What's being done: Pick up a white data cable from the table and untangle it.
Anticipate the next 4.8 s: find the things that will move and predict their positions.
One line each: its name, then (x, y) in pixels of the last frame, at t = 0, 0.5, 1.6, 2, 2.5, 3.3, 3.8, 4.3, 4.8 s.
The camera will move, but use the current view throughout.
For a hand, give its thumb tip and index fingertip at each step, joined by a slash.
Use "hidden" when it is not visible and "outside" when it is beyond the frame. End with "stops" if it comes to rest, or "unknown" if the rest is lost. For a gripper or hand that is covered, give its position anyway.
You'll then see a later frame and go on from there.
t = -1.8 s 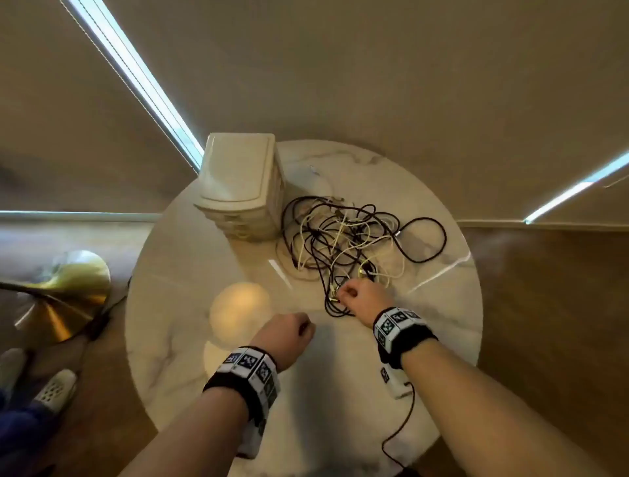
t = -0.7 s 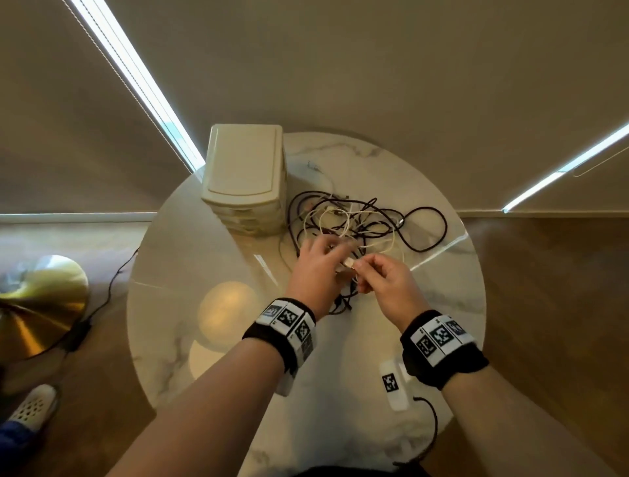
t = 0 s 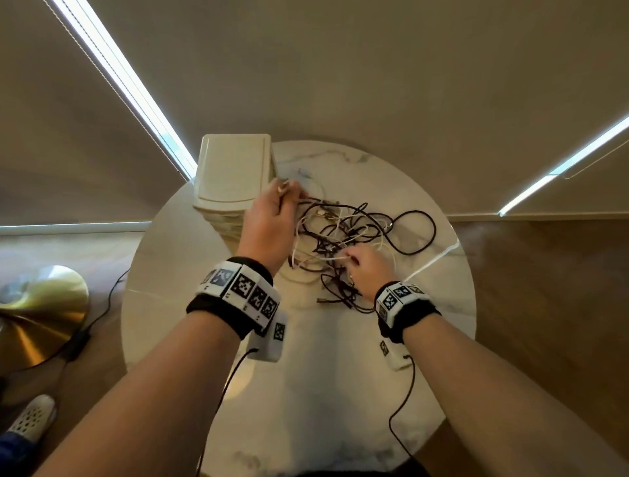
white data cable: (313, 256) (348, 216) (355, 223) (349, 229) (344, 214) (337, 194) (310, 203) (352, 208) (328, 199)
left hand: (297, 186)/(305, 200) (328, 216)/(334, 216) (346, 223)/(342, 200) (344, 224)/(346, 226) (333, 216)/(332, 212) (319, 176)/(322, 183) (297, 183)/(288, 195) (335, 211)/(341, 212) (320, 208)/(320, 222)
right hand: (336, 256)/(334, 260) (339, 217)/(344, 202) (342, 198)/(342, 201) (350, 196)/(351, 200) (338, 220)/(336, 207) (324, 241)/(324, 240) (354, 206)/(353, 211) (352, 181)/(345, 185) (361, 191)/(355, 193)

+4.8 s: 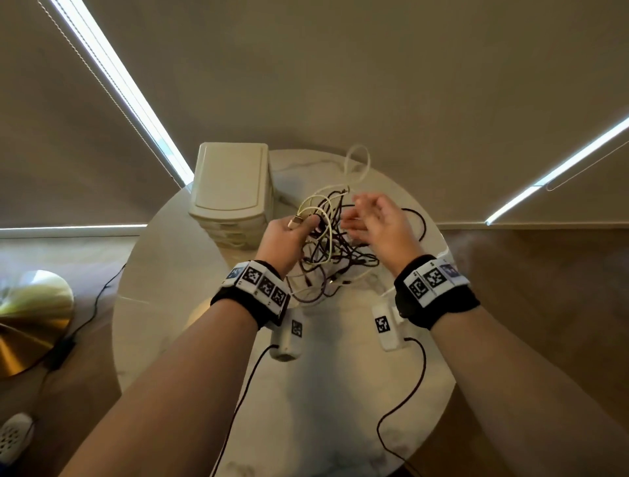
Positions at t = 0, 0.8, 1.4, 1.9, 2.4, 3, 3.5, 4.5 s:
white data cable: (324, 208) (329, 222) (316, 226) (300, 255) (292, 253) (300, 260) (304, 220) (298, 347)
left hand: (317, 218)/(317, 232) (291, 239)/(289, 253) (275, 202)/(290, 219) (293, 202)/(306, 214) (277, 230)/(283, 202) (245, 194)/(265, 202) (203, 177)/(216, 165) (251, 215)/(268, 215)
right hand: (358, 202)/(352, 204) (359, 208)/(358, 211) (385, 186)/(370, 193) (325, 262)/(345, 211) (308, 260)/(302, 267) (324, 319)/(326, 328) (346, 267)/(344, 274) (323, 348)/(328, 346)

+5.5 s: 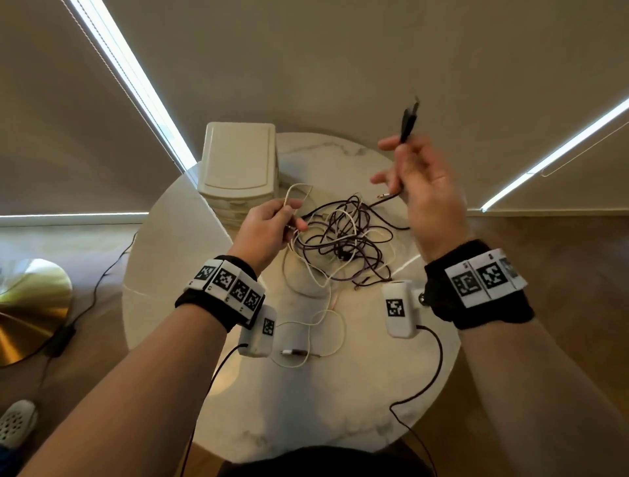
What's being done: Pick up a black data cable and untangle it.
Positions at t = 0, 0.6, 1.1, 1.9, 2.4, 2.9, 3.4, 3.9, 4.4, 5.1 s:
white data cable: (319, 310) (319, 317) (319, 316) (315, 318) (311, 324) (307, 312) (312, 306) (316, 303) (316, 306) (307, 313)
black data cable: (388, 197) (364, 191) (323, 192) (335, 180) (338, 182) (309, 182) (295, 183) (298, 190) (337, 227) (301, 281)
left hand: (286, 209)/(299, 207) (359, 224)/(358, 218) (316, 152)/(317, 155) (351, 194)/(345, 191) (345, 163)/(340, 174) (314, 167)/(308, 180) (289, 155)/(284, 174) (271, 155)/(275, 177) (292, 185)/(288, 201) (283, 179)/(291, 192)
right hand: (401, 153)/(381, 152) (361, 148)/(348, 151) (335, 256)/(328, 257) (353, 137)/(338, 147) (333, 238)/(328, 237) (352, 214)/(342, 221) (364, 209)/(362, 223) (385, 221)/(380, 235) (386, 159)/(370, 178) (352, 261)/(347, 265)

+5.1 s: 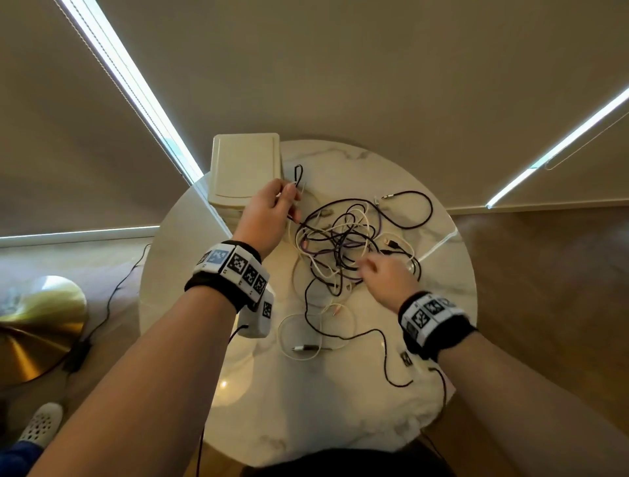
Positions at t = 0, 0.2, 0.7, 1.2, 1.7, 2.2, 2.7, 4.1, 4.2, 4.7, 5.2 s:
white data cable: (319, 315) (325, 316) (314, 312) (316, 315) (321, 276) (302, 293) (313, 307) (310, 357) (319, 348) (334, 335) (330, 344)
black data cable: (313, 283) (317, 286) (316, 290) (314, 290) (331, 290) (333, 306) (339, 321) (335, 324) (340, 326) (346, 318) (344, 321)
black data cable: (405, 254) (405, 254) (405, 254) (405, 254) (405, 254) (405, 254) (405, 254) (405, 254) (405, 254) (400, 261) (394, 246)
left hand: (291, 186)/(298, 198) (324, 205)/(328, 213) (285, 211)/(299, 218) (318, 215)/(332, 241) (272, 183)/(288, 191) (249, 189)/(266, 189) (244, 167)/(262, 166) (286, 213)/(299, 216) (286, 216)/(300, 217) (301, 214)/(315, 218) (309, 214)/(324, 218)
right hand: (361, 262)/(356, 267) (334, 178)/(322, 205) (354, 212)/(343, 220) (324, 206)/(320, 206) (313, 255)/(321, 257) (325, 329)/(327, 343) (328, 378)/(342, 407) (335, 274)/(336, 291) (376, 252)/(372, 267) (404, 266)/(411, 265) (397, 234)/(394, 227)

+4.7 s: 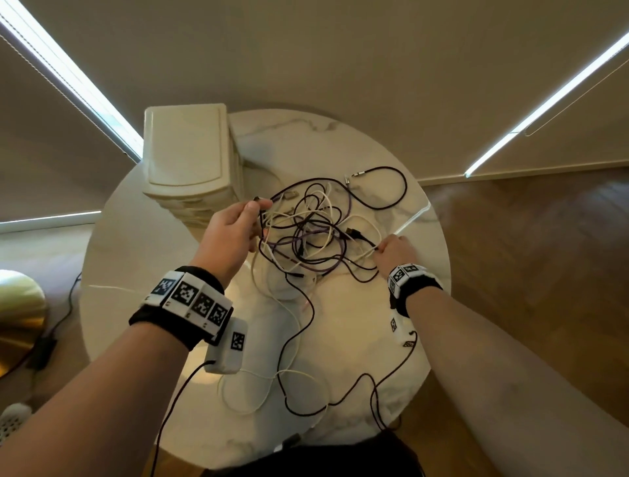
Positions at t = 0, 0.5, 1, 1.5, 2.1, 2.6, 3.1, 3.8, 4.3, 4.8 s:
white data cable: (295, 339) (291, 350) (281, 354) (264, 372) (260, 366) (259, 368) (262, 357) (264, 349) stops
black data cable: (309, 320) (306, 324) (301, 329) (287, 328) (269, 328) (277, 330) (268, 324) (278, 316) (269, 316) (272, 316)
black data cable: (371, 246) (363, 233) (353, 176) (279, 204) (281, 239) (277, 186) (266, 214) (283, 205) (274, 220) (290, 206)
left hand: (251, 204)/(270, 207) (260, 205)/(280, 208) (241, 202)/(262, 213) (264, 178)/(274, 184) (223, 168)/(238, 176) (301, 204)/(268, 204) (270, 178)/(251, 189) (247, 197)/(244, 205) (229, 203)/(221, 217) (253, 202)/(247, 213)
right hand: (376, 251)/(384, 249) (366, 220)/(363, 212) (364, 152)/(357, 143) (283, 220)/(290, 216) (322, 261)/(317, 258) (287, 162)/(295, 150) (302, 253)/(306, 252) (328, 161)/(310, 166) (320, 230)/(314, 227) (318, 176)/(302, 177)

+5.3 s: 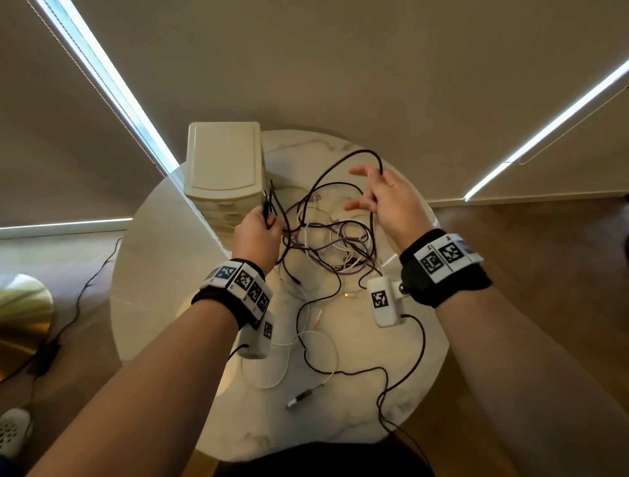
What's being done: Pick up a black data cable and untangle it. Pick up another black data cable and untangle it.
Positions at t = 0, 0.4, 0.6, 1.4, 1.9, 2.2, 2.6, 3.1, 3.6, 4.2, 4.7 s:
white data cable: (297, 336) (293, 340) (291, 343) (288, 350) (284, 348) (285, 349) (287, 351) (303, 250) (309, 258) (300, 244) (286, 262)
black data cable: (300, 315) (299, 314) (298, 316) (297, 318) (295, 320) (294, 322) (295, 324) (308, 302) (327, 289) (303, 244) (299, 279)
black data cable: (329, 172) (329, 215) (321, 266) (318, 286) (331, 268) (325, 263) (330, 254) (294, 225) (320, 248) (297, 232) (277, 244)
left hand: (276, 219)/(274, 229) (260, 224)/(257, 233) (260, 214)/(252, 228) (284, 203)/(297, 226) (256, 213)/(276, 221) (282, 226)/(305, 235) (298, 207)/(309, 246) (229, 145)/(255, 155) (312, 211)/(316, 231) (274, 152)/(282, 168) (247, 158)/(256, 173)
right hand: (374, 169)/(351, 173) (376, 214)/(369, 230) (372, 314)/(373, 320) (267, 255)/(294, 186) (327, 206)/(317, 212) (300, 228)/(298, 237) (302, 217)/(300, 209) (299, 255)/(305, 271) (336, 205)/(325, 223) (311, 298)/(315, 313) (311, 353)/(327, 364)

